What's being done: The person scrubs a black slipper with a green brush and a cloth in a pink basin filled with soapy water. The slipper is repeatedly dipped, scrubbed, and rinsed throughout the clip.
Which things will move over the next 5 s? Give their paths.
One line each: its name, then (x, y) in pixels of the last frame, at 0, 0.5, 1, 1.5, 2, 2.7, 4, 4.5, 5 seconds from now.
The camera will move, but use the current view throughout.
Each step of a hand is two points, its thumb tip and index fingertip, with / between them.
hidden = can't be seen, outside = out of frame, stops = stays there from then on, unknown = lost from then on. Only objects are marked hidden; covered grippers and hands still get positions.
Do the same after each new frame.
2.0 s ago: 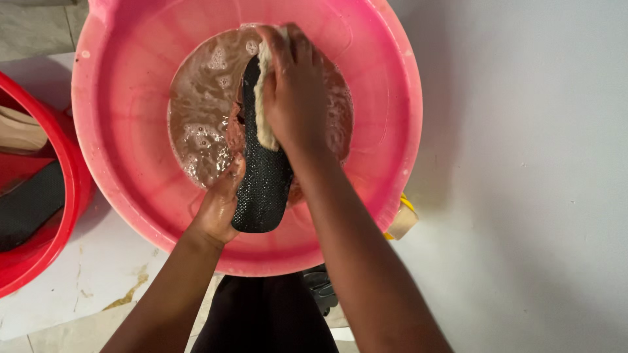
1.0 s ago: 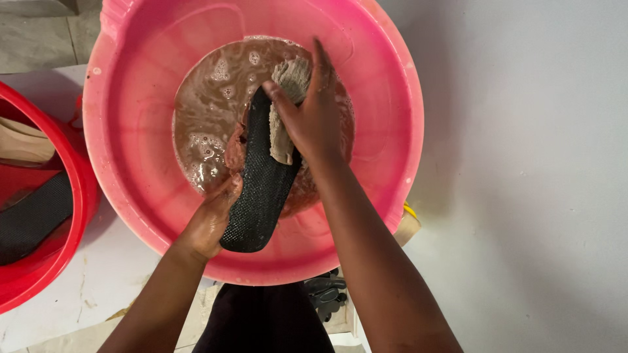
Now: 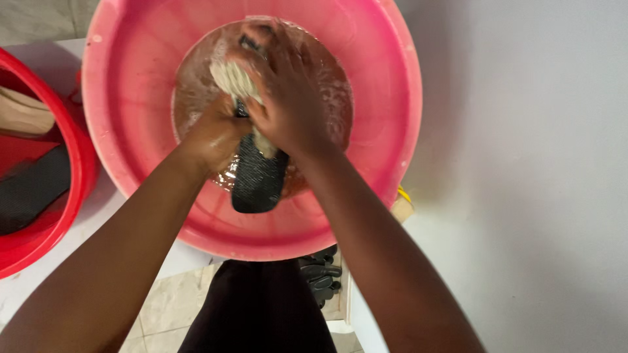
black slipper with brown straps: (259, 132) (263, 126) (252, 96) (263, 132) (251, 78) (270, 80) (270, 129) (273, 137) (269, 125)
beige cloth: (241, 90) (294, 38) (256, 154) (294, 80) (286, 154) (270, 127) (278, 157) hidden hidden
left hand: (259, 131)/(266, 99) (269, 113)/(265, 71) (239, 69)/(238, 41) (269, 105)/(260, 89) (204, 43)/(225, 30) (249, 91)/(284, 114) (268, 143)/(256, 158) (271, 147)/(268, 156) (257, 152)/(247, 151)
right hand: (246, 102)/(231, 60) (296, 32)/(324, 4) (267, 167)/(263, 122) (297, 84)/(324, 50) (268, 154)/(301, 130) (270, 133)/(286, 95) (291, 147)/(284, 123) (291, 150)/(294, 126) (288, 138)/(300, 132)

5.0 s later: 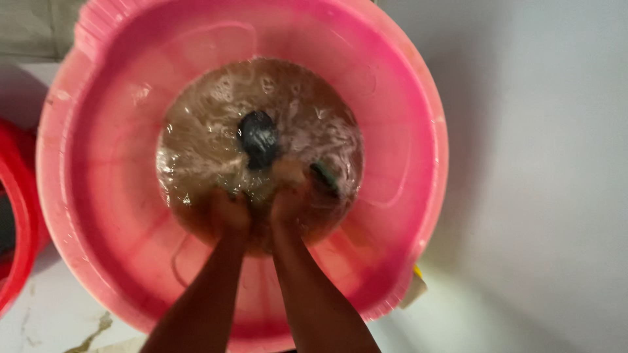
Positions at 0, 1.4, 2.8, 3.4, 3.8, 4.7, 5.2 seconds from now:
black slipper with brown straps: (258, 159) (262, 224) (248, 168) (246, 189) (198, 219) (247, 240) (244, 254)
beige cloth: hidden hidden (267, 292) (240, 266) (289, 290) (324, 202) (339, 266)
left hand: (244, 190)/(232, 187) (238, 236)/(253, 214) (191, 140)/(225, 132) (198, 172)/(228, 165) (124, 189)/(167, 201) (208, 221)/(214, 197) (213, 230)/(222, 194)
right hand: (280, 178)/(294, 169) (283, 230)/(291, 184) (257, 303)/(269, 281) (238, 290)/(221, 267) (299, 290)/(304, 263) (312, 191)/(343, 178) (269, 304)/(396, 183)

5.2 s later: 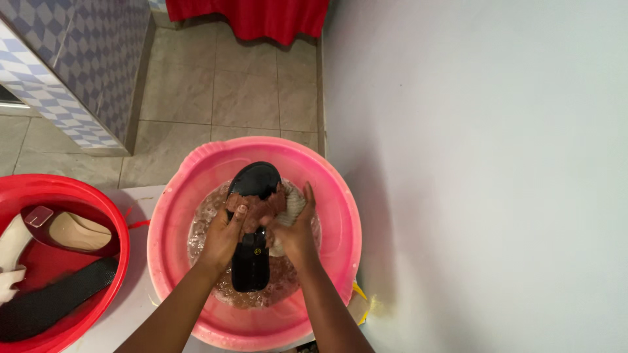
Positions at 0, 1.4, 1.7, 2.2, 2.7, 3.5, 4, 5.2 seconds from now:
black slipper with brown straps: (253, 226) (268, 230) (265, 217) (264, 207) (270, 193) (281, 191) (260, 232) (258, 227)
beige cloth: (289, 211) (304, 223) (309, 203) (317, 211) (300, 219) (291, 240) (294, 243) (262, 223)
left hand: (244, 204)/(246, 202) (247, 205)/(254, 199) (257, 200)/(262, 200) (237, 176)/(260, 178) (255, 176)/(266, 167) (247, 210)/(268, 207) (255, 247)/(251, 237) (244, 237)/(263, 236)
right hand: (263, 218)/(309, 182) (305, 193)/(301, 188) (288, 202)/(300, 179) (314, 202)/(314, 186) (277, 221)/(281, 217) (275, 239)/(291, 209) (290, 244)/(299, 231) (258, 236)/(266, 215)

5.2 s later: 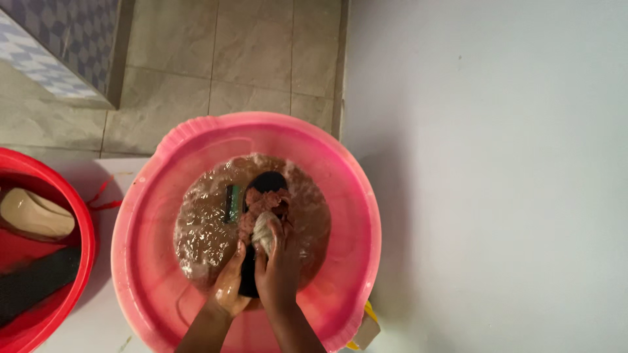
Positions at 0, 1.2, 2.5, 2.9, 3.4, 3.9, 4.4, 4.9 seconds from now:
black slipper with brown straps: (258, 227) (272, 258) (297, 267) (296, 268) (296, 274) (297, 272) (294, 272) (286, 291)
beige cloth: (264, 231) (320, 275) (329, 251) (314, 245) (332, 261) (324, 279) (314, 243) (326, 257)
left hand: (240, 242)/(263, 238) (261, 296)/(260, 247) (283, 263)/(278, 248) (276, 267)/(271, 238) (294, 279)/(304, 252) (294, 263)/(304, 251) (289, 274)/(295, 256) (293, 266)/(261, 236)
right hand: (258, 247)/(271, 222) (322, 287)/(342, 244) (330, 255)/(356, 227) (350, 211)/(337, 201) (372, 240)/(352, 217) (317, 277)/(360, 248) (342, 204)/(329, 197) (319, 259)/(347, 232)

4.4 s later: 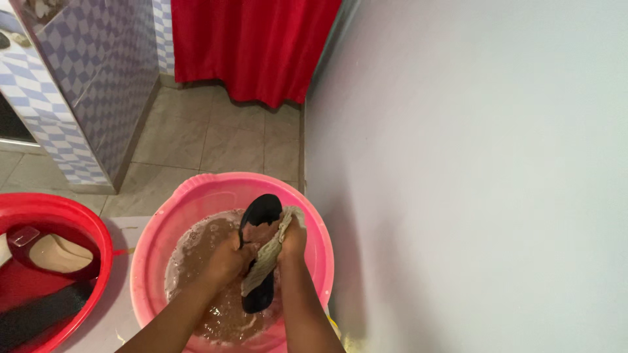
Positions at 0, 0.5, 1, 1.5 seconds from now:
black slipper with brown straps: (259, 250) (251, 245) (258, 245) (252, 215)
beige cloth: (276, 243) (279, 230) (279, 241) (289, 232)
left hand: (255, 249)/(259, 240) (255, 223)/(236, 211) (243, 215)/(243, 216) (239, 191)/(251, 190)
right hand: (293, 211)/(285, 210) (272, 224)/(293, 218) (293, 216)/(288, 214) (302, 209)/(295, 202)

